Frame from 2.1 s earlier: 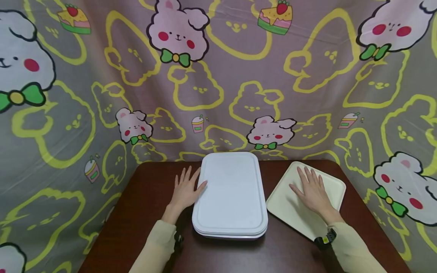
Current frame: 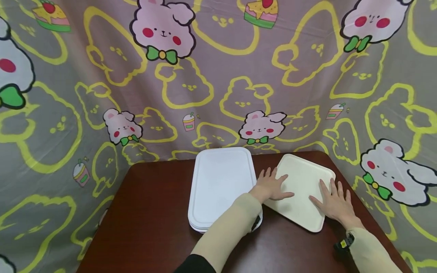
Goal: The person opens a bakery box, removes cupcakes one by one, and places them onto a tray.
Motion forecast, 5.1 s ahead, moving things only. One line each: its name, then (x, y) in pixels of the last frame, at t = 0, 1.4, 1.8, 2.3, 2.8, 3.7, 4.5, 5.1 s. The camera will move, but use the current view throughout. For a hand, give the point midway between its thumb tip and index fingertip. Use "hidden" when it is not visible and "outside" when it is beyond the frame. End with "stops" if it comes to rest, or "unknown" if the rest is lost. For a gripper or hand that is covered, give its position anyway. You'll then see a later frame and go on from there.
left hand: (291, 184) (290, 197) (291, 198) unknown
right hand: (317, 190) (315, 192) (315, 191) (318, 190) (311, 191) (312, 182) (280, 168) (261, 169)

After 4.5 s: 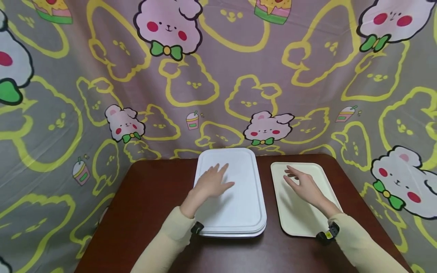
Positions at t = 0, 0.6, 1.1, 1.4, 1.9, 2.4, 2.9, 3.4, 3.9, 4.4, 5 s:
white box lid: (228, 187) (228, 187) (228, 188) (227, 187) (228, 187) (231, 187) (227, 183) (213, 175) (193, 179) (172, 183) (156, 191)
left hand: (231, 174) (198, 176) (198, 177) (199, 177) (197, 177) (199, 177) (196, 174) (186, 177) (171, 183) (150, 189) (135, 194)
right hand: (286, 171) (265, 171) (255, 175) (255, 177) (256, 176) (261, 177) (257, 171) (237, 173) (215, 177) (194, 182) (178, 191)

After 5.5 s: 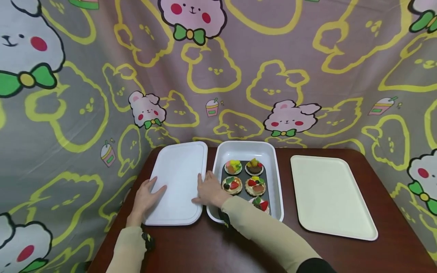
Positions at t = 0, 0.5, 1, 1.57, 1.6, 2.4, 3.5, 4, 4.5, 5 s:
left hand: (159, 182) (162, 185) (163, 185) (164, 185) (165, 185) (209, 183) (225, 198) stops
right hand: (195, 188) (197, 195) (195, 199) (192, 185) (192, 183) (233, 156) (251, 167) (251, 169) (251, 171) (250, 162)

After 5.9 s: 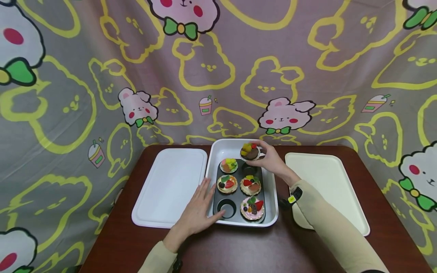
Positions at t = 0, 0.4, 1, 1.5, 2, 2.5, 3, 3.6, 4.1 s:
chocolate cupcake with yellow fruit: (251, 152) (254, 155) (268, 157) (286, 159) (312, 158) (329, 157) (334, 158) stops
right hand: (249, 153) (256, 155) (269, 158) (287, 161) (311, 159) (329, 159) (337, 159) stops

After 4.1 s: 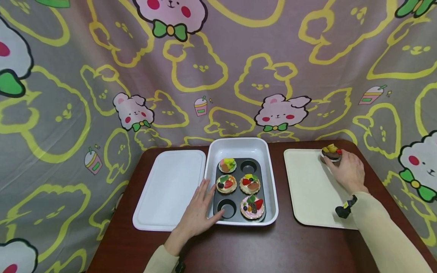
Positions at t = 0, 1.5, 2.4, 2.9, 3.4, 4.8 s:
cream cupcake with strawberry and mixed toppings: (250, 184) (250, 184) (250, 184) (250, 184) (250, 184) (256, 170)
right hand: (335, 154) (289, 159) (251, 180) (249, 185) (249, 185) (254, 172)

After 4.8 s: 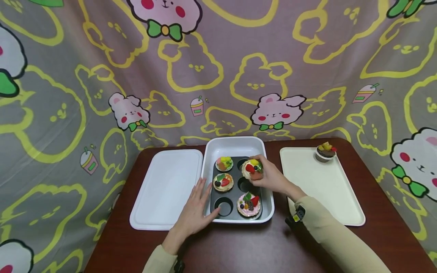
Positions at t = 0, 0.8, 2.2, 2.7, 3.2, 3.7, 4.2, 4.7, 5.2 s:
cream cupcake with strawberry and mixed toppings: (252, 169) (264, 162) (289, 157) (293, 156) stops
right hand: (251, 171) (264, 161) (290, 155) (293, 156) (293, 156) (295, 156) (296, 152) (282, 163) (263, 182)

